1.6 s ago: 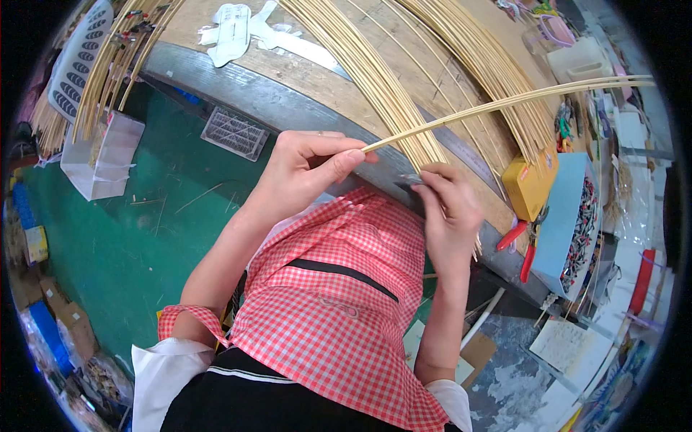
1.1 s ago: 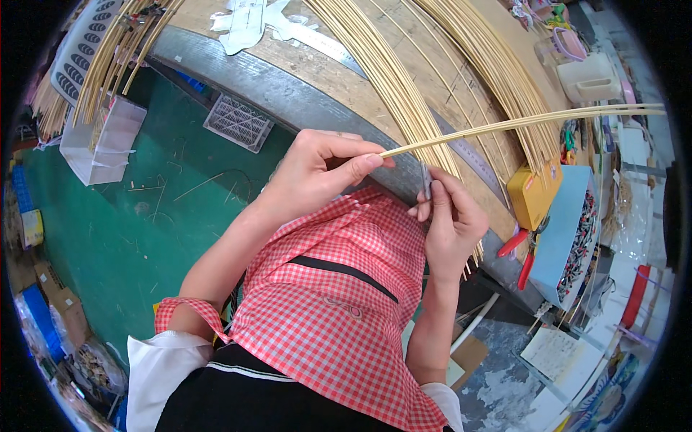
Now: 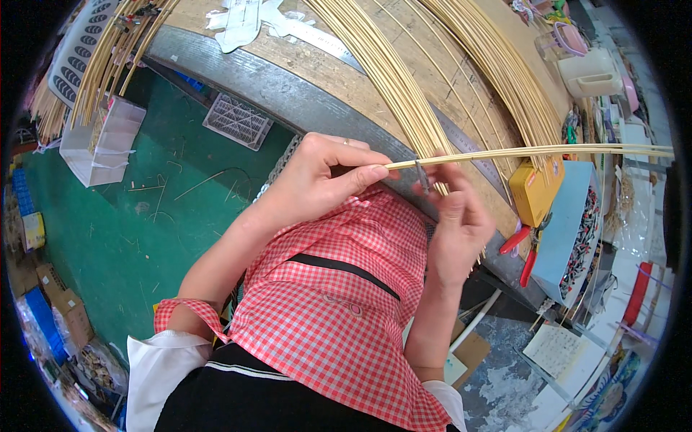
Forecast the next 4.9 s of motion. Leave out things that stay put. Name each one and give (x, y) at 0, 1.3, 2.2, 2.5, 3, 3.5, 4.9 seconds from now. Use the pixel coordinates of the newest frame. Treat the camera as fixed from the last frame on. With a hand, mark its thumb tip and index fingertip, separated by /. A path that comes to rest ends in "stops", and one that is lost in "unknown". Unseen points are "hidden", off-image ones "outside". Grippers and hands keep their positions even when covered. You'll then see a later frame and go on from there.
pair of thin bamboo strips: (535, 151) (424, 209) (457, 155) (452, 142) (424, 171) (419, 173) (384, 212)
small metal clip: (422, 176) (258, 194) hidden hidden hidden hidden hidden
small metal clip: hidden hidden hidden hidden (527, 222) (414, 192) hidden
left hand: (382, 176)/(388, 172) (386, 211)/(391, 198) (356, 168)/(352, 175) (355, 164)/(347, 169) (375, 171)/(378, 175) (384, 178)/(387, 174) (389, 218)/(395, 207)
right hand: (447, 182)/(446, 158) (481, 221)/(482, 207) (583, 258)/(588, 255) (564, 259)/(568, 256) (530, 232)/(535, 202) (413, 203)/(411, 182) (389, 233)/(398, 207)

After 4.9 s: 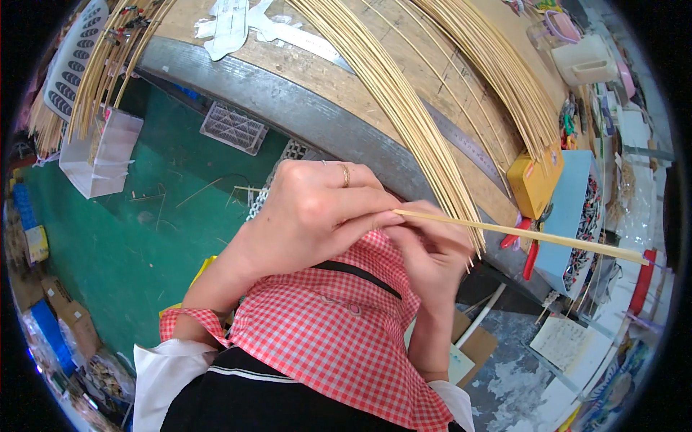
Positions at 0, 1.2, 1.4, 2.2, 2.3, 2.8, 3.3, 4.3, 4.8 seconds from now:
pair of thin bamboo strips: (378, 211) (347, 180) (347, 181) (362, 180) (366, 180) (371, 174) (371, 182) (430, 165) (160, 1)
small metal clip: hidden hidden hidden hidden hidden (197, 190) (190, 189) (265, 134) hidden
small metal clip: hidden hidden hidden (536, 208) (450, 189) (411, 196) (403, 195) (576, 271) hidden
left hand: (383, 217)/(388, 206) (358, 188)/(353, 190) (359, 186)/(352, 187) (362, 184)/(364, 186) (362, 183)/(364, 185) (367, 172)/(368, 175) (376, 186)/(378, 179) (221, 105)/(232, 91) (106, 76)/(113, 70)
right hand: (385, 232)/(393, 205) (580, 232)/(582, 232) (572, 227)/(575, 232) (543, 215)/(550, 206) (451, 200)/(461, 183) (409, 209)/(408, 188) (396, 205)/(396, 186) (596, 263)/(593, 252) (573, 233)/(571, 214)

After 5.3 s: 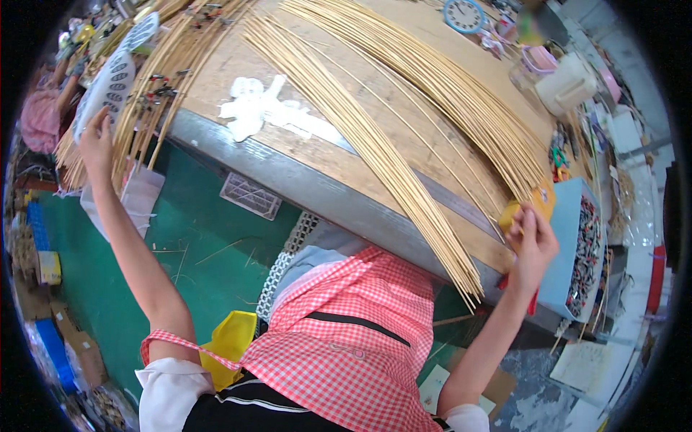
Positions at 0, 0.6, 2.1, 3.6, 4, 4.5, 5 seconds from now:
pair of thin bamboo strips: (402, 108) (398, 98) (307, 178) (312, 177) (310, 179) (322, 172) (539, 219)
left hand: (105, 117)/(106, 106) (182, 151)/(184, 133) (317, 186)/(328, 177) (332, 199)/(341, 192) (336, 205)/(343, 202) (349, 218)/(355, 201) (445, 251)/(460, 231)
right hand: (528, 212)/(523, 204) (477, 179)/(480, 180) (402, 281)/(395, 266) (410, 280)/(407, 262) (397, 288)/(399, 273) (384, 284)/(385, 278) (482, 230)/(487, 218)

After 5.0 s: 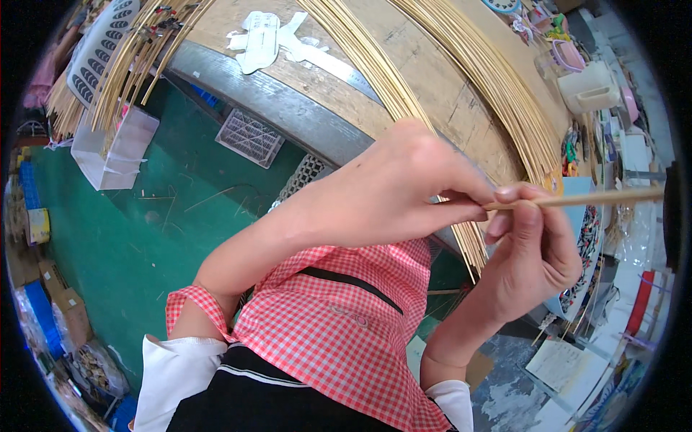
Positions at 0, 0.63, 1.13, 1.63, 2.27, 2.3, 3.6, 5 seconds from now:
pair of thin bamboo strips: (573, 200) (550, 192) (572, 180) (544, 144) (540, 154) (539, 154) (532, 140) (528, 217)
left hand: (473, 215)/(492, 196) (416, 199)/(425, 187) (442, 195)/(456, 176) (396, 183)/(400, 181) (388, 187)/(391, 187) (387, 186)/(391, 186) (383, 183)/(385, 185) (395, 215)/(401, 208)
right hand: (518, 198)/(526, 186) (441, 192)/(444, 186) (472, 176)/(471, 181) (590, 255)/(592, 249) (566, 269)/(571, 271) (567, 269)/(571, 270) (593, 289)/(590, 285) (453, 227)/(452, 212)

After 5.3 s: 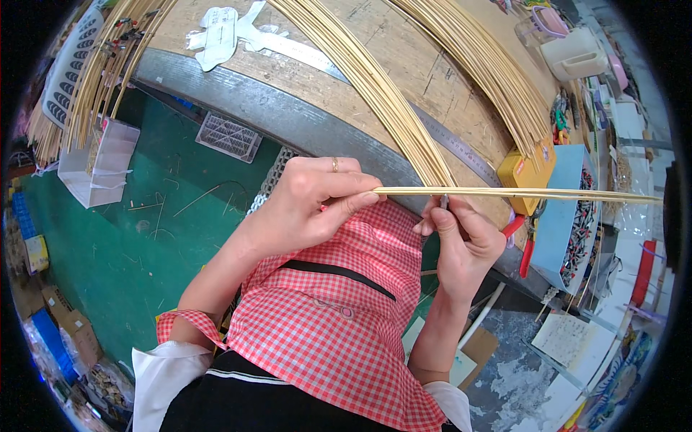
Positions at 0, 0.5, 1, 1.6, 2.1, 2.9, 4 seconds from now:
pair of thin bamboo strips: (519, 192) (509, 206) (491, 222) (467, 219) (450, 221) (437, 218) (454, 168)
small metal clip: (443, 203) (418, 214) hidden hidden hidden hidden hidden
left hand: (368, 200)/(375, 189) (352, 201)/(356, 192) (350, 202)/(364, 168) (372, 223)/(378, 206) (365, 227)/(372, 216) (372, 217)/(377, 209) (341, 188)/(337, 188)
right hand: (436, 208)/(436, 190) (547, 222)/(546, 184) (384, 210)/(385, 197) (370, 231)/(375, 202) (472, 222)/(465, 206) (498, 220)/(493, 207) (597, 227)/(597, 218)

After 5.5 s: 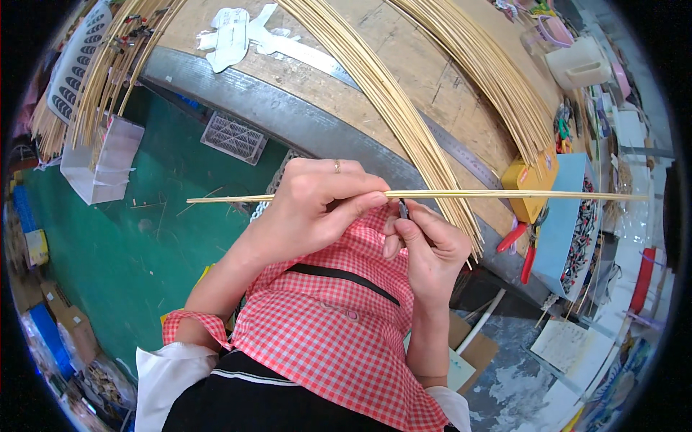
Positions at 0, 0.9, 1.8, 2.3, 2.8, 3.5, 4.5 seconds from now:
pair of thin bamboo strips: (416, 194) (409, 211) (393, 231) (414, 240) (369, 174) (373, 177) (365, 185)
small metal clip: (403, 211) (388, 229) hidden hidden hidden hidden hidden
left hand: (377, 196)/(382, 189) (361, 183)/(374, 178) (381, 238)/(384, 225) (388, 237)/(388, 239) (352, 187)/(347, 193) (354, 182)/(355, 187) (371, 187)/(370, 185)
right hand: (397, 221)/(396, 200) (483, 220)/(477, 206) (467, 237)/(464, 231) (458, 254)/(466, 243) (563, 239)/(566, 238) (574, 241)/(578, 238) (413, 211)/(402, 192)

